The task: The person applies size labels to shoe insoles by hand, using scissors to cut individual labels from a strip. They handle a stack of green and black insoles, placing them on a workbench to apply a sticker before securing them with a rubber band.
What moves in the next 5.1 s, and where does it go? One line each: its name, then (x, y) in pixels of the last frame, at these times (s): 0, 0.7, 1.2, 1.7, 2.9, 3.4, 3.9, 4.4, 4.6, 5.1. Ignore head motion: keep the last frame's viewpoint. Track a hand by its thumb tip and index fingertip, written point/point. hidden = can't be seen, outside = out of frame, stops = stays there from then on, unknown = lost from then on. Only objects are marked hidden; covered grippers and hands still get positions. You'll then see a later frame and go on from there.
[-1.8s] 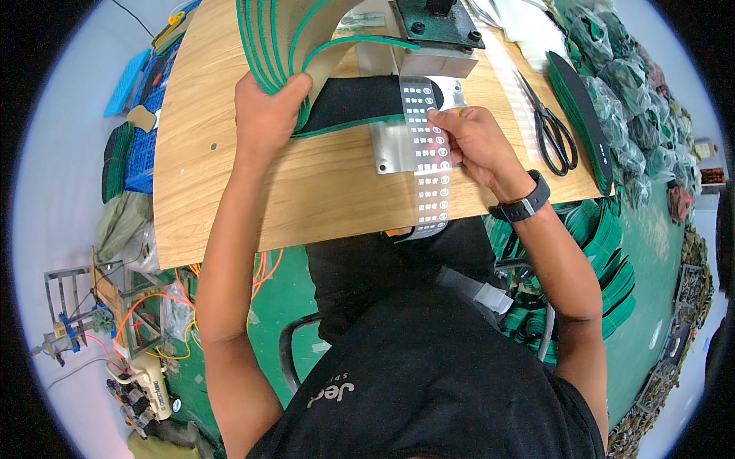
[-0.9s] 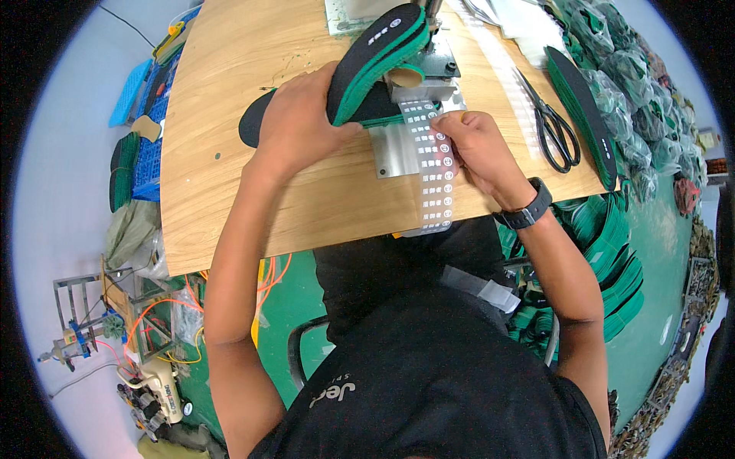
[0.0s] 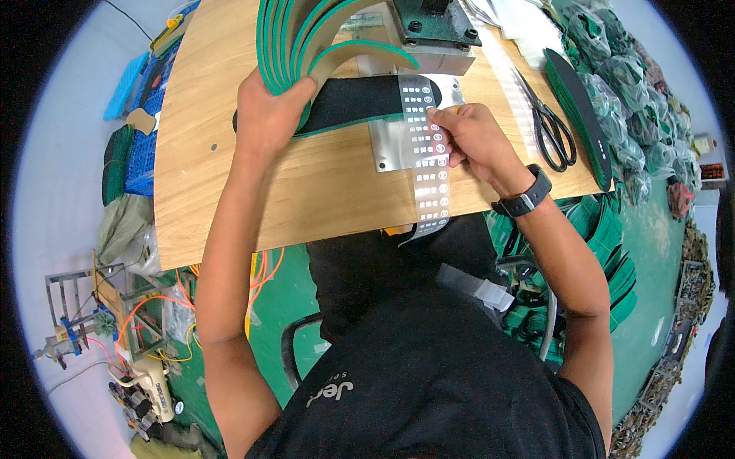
stack of green and black insoles with logos: (316, 63) (344, 69) (344, 83) (356, 80) (313, 73) (315, 79) (357, 86) (314, 69) (305, 68) (316, 73)
clear strip of printed labels: (427, 155) (429, 163) (434, 163) (443, 167) (424, 157) (424, 164) (426, 163) (430, 156) stops
left hand: (308, 79)/(301, 77) (335, 98)/(313, 65) (338, 128)/(328, 69) (331, 108)/(326, 64) (304, 77)/(293, 66) (309, 80)/(298, 68) (345, 121)/(338, 53) (318, 85)/(304, 58) (299, 80)/(288, 66) (308, 79)/(296, 66)
right hand: (430, 111)/(433, 135) (428, 112)/(431, 138) (446, 111)/(446, 130) (470, 105)/(461, 118) (425, 112)/(437, 137) (426, 114)/(435, 142) (433, 120)/(440, 146) (451, 111)/(453, 129) (432, 117)/(439, 139) (430, 111)/(438, 136)

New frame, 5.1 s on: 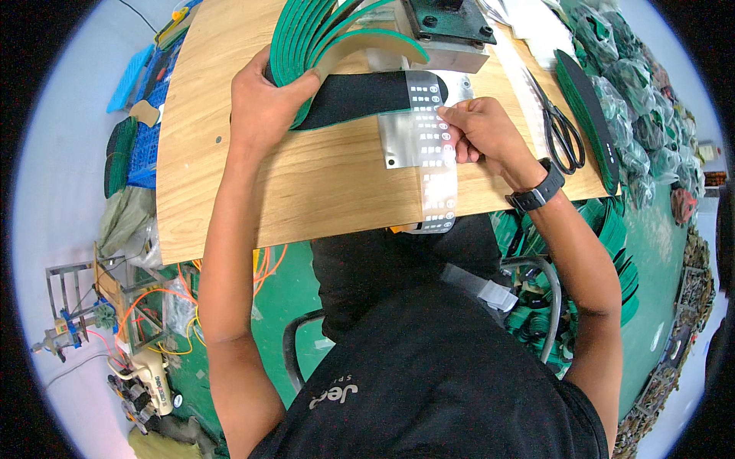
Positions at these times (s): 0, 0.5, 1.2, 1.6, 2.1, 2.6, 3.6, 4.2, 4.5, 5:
stack of green and black insoles with logos: (324, 67) (324, 65) (319, 88) (309, 113) (246, 94) (260, 115) (332, 201) (270, 157) (223, 144) (229, 160)
stack of green and black insoles with logos: (588, 115) (588, 115) (588, 115) (588, 115) (577, 113) (593, 109) (618, 170) (290, 200) (266, 188) (259, 194)
clear strip of printed labels: (434, 151) (435, 161) (480, 167) (501, 83) (501, 83) (501, 83) (501, 83) (501, 83) (501, 83) hidden
left hand: (315, 72)/(303, 58) (323, 78)/(306, 55) (312, 120)/(279, 77) (287, 144)/(278, 91) (226, 109)/(206, 76) (225, 164)/(208, 115) (225, 157)/(232, 100) (151, 220)/(124, 181) (171, 218)/(174, 150) (261, 225)/(189, 161)
right hand: (439, 108)/(447, 133) (439, 111)/(448, 136) (487, 96)/(481, 105) (587, 66)/(594, 75) (569, 124)/(583, 125) (583, 121)/(606, 108) (673, 308)/(576, 113) (319, 216)/(294, 144) (297, 188)/(246, 101) (301, 196)/(234, 118)

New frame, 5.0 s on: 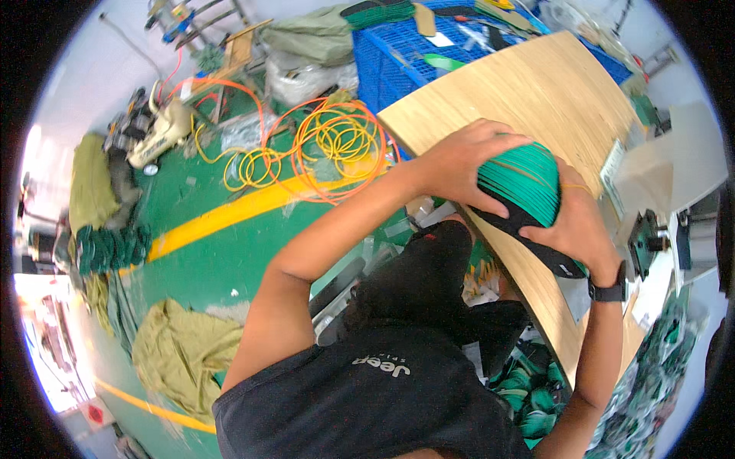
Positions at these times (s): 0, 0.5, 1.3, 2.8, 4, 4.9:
stack of green and black insoles with logos: (535, 170) (549, 187) (569, 320) (592, 392) hidden hidden
stack of green and black insoles with logos: (526, 204) (553, 253) (580, 380) (611, 366) hidden hidden
left hand: (498, 212)/(531, 140) (509, 148)/(523, 136) (601, 312)/(601, 299) (580, 396)/(618, 327) (358, 50)/(366, 49) (344, 19)/(321, 25)
right hand: (529, 232)/(552, 157) (544, 300)/(587, 212) (500, 372)/(571, 311) (606, 410)/(622, 413) (657, 360)/(678, 360) (459, 232)/(475, 194)

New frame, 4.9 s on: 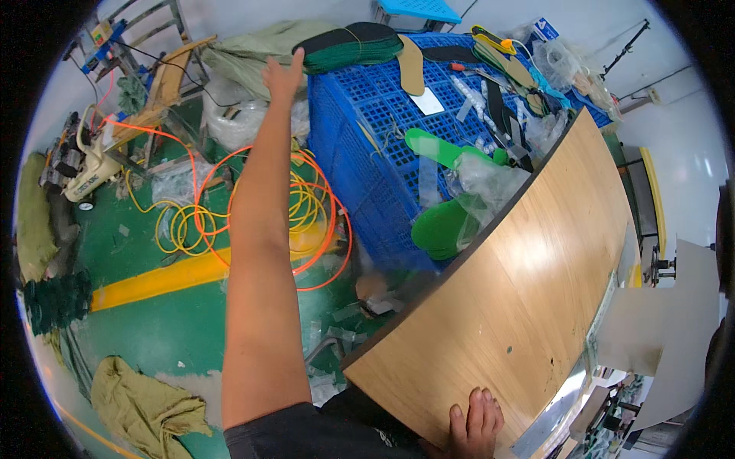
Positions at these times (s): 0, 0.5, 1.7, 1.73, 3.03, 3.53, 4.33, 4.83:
stack of plain green and black insoles: (348, 47) (368, 72) (555, 331) (549, 358) (524, 398) (561, 356) (519, 457) outside
stack of tan-backed green insoles: hidden hidden hidden hidden (504, 399) (528, 358) (574, 234) (574, 234)
left hand: (299, 52)/(268, 58) (345, 81)/(324, 54) (524, 376)/(620, 308) (516, 400)/(593, 341) (497, 409)/(546, 366) (535, 366)/(569, 346) (504, 454)/(548, 445) outside
right hand: (428, 441)/(453, 408) (439, 436)/(453, 411) (500, 450)/(565, 396) (515, 442)/(566, 391) (497, 442)/(536, 416) (518, 402)/(545, 387) outside/(529, 453) outside

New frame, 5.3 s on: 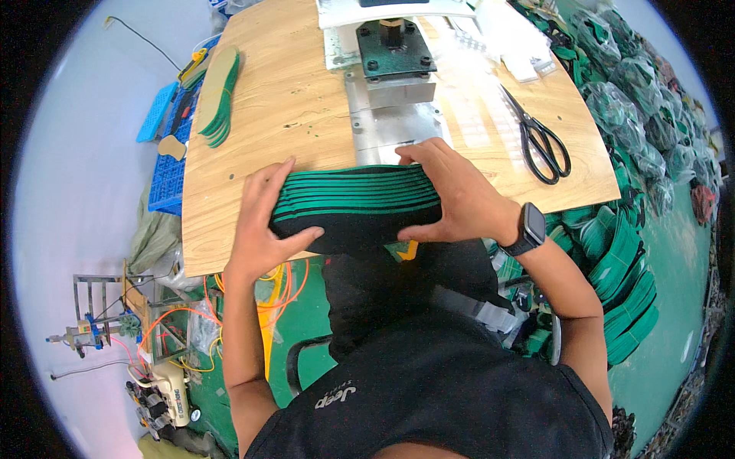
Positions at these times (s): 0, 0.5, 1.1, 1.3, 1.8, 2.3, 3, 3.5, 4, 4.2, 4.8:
stack of plain green and black insoles: (358, 207) (353, 196) (358, 196) (355, 187) (365, 193) (363, 188) (363, 187) (361, 183) (345, 140) (343, 131) (342, 134)
left hand: (313, 231)/(289, 164) (309, 225)/(276, 184) (311, 229)/(286, 175) (308, 221)/(285, 169) (288, 182)/(276, 151) (271, 185)/(270, 152) (303, 234)/(276, 156) (305, 227)/(275, 158) (291, 182)/(258, 118) (292, 169)/(262, 108) (349, 181)/(357, 157)
right hand: (412, 223)/(404, 152) (422, 210)/(422, 152) (439, 215)/(428, 158) (443, 208)/(424, 164) (438, 170)/(437, 145) (451, 174)/(453, 133) (437, 206)/(443, 145) (444, 209)/(447, 144) (418, 148)/(426, 106) (417, 132)/(426, 96) (448, 69)/(459, 69)

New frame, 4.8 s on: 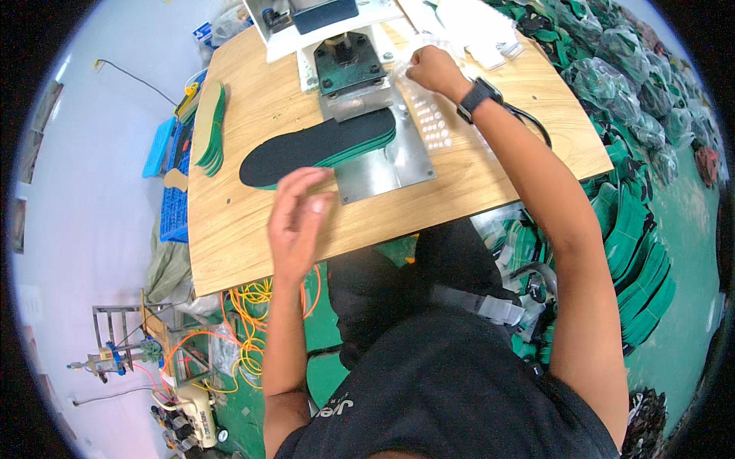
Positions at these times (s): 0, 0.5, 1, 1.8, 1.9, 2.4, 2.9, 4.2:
clear strip of printed labels: (427, 112) (431, 250) (381, 237) (367, 272) (366, 274) (370, 289) (371, 285) (384, 255)
black scissors: (531, 124) (531, 124) (508, 115) (446, 306) (443, 305) (438, 305) (434, 305) (521, 117)
left hand: (316, 197)/(319, 175) (416, 188)/(429, 188) (384, 246)/(399, 240) (364, 270)/(370, 270) (366, 273)/(372, 272) (377, 279)/(381, 278) (380, 277)/(384, 280) (388, 247)/(402, 229)
right hand: (404, 73)/(416, 70) (454, 308)/(456, 297) (518, 126)/(517, 98) (462, 355)/(431, 294) (457, 353)/(426, 292) (450, 353)/(420, 293) (447, 356)/(421, 290) (407, 265)/(404, 247)

